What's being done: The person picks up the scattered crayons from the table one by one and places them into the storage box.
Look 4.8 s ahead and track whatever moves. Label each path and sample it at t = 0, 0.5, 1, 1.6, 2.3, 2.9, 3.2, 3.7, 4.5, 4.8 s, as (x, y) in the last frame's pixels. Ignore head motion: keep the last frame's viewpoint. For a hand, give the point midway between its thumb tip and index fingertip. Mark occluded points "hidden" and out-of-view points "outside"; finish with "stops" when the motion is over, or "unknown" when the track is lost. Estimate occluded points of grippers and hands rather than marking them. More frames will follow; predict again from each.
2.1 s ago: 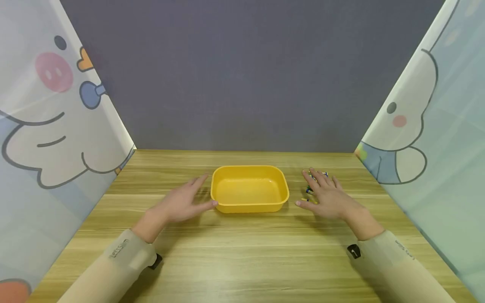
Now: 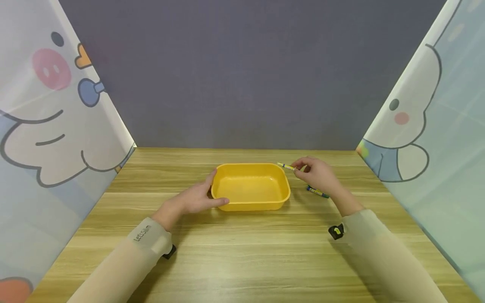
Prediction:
yellow crayon: (287, 167) (241, 168) (232, 176) (232, 182) stops
right hand: (294, 171) (246, 171) (236, 178) (236, 185) (235, 184) (235, 184) (234, 181) (256, 166) (326, 187) (327, 188)

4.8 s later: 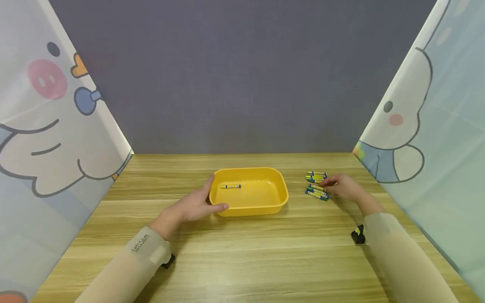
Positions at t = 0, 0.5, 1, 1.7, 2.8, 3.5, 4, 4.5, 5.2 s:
orange crayon: (319, 187) (317, 181) (287, 169) (239, 177) (232, 190) stops
right hand: (325, 190) (322, 183) (293, 172) (242, 179) (233, 193) (232, 190) (240, 172) (300, 177) (328, 193)

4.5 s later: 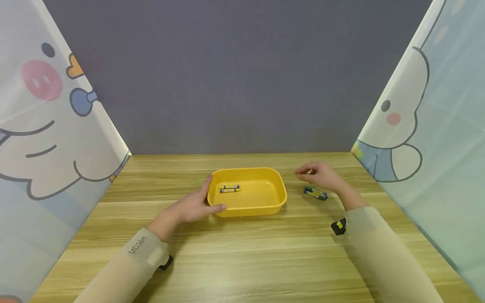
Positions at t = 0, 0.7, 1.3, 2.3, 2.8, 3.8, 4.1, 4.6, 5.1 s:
green crayon: (315, 191) (317, 191) (315, 181) (243, 177) (229, 185) (229, 191) stops
right hand: (298, 177) (326, 193) (322, 185) (247, 179) (232, 187) (231, 194) (230, 190) (256, 177) (308, 188)

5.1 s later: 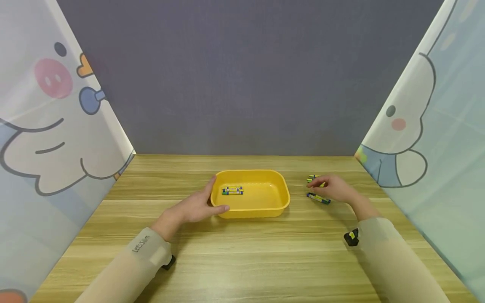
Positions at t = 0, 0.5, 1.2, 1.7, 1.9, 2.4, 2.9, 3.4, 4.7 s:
dark blue crayon: (318, 197) (319, 197) (330, 201) (330, 200) (330, 194) (299, 178) (246, 185) (230, 191) (233, 197)
right hand: (311, 191) (326, 198) (337, 205) (338, 206) (338, 199) (305, 181) (250, 188) (232, 193) (233, 199)

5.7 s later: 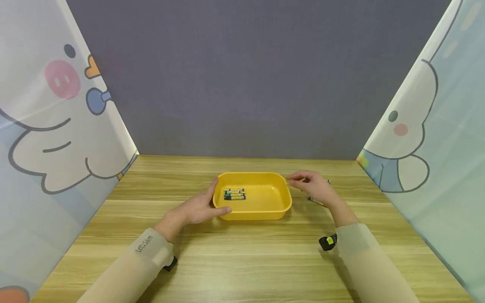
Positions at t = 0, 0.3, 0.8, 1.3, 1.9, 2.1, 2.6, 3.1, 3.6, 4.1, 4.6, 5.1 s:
teal crayon: (317, 202) (317, 202) (319, 202) (317, 196) (284, 179) (271, 181) (238, 192) (237, 200) stops
right hand: (290, 184) (313, 198) (323, 207) (321, 199) (288, 182) (273, 184) (239, 195) (236, 203) (237, 204) (237, 204) (244, 189) (306, 184)

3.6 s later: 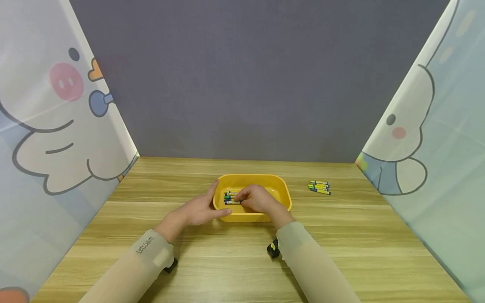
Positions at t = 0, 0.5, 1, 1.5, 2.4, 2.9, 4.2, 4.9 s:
blue crayon: (321, 191) (321, 191) (321, 191) (321, 192) (320, 192) (321, 193) (271, 180) (237, 195)
right hand: (237, 206) (237, 206) (244, 191) (305, 186) (329, 197) (328, 199) (277, 184) (240, 198)

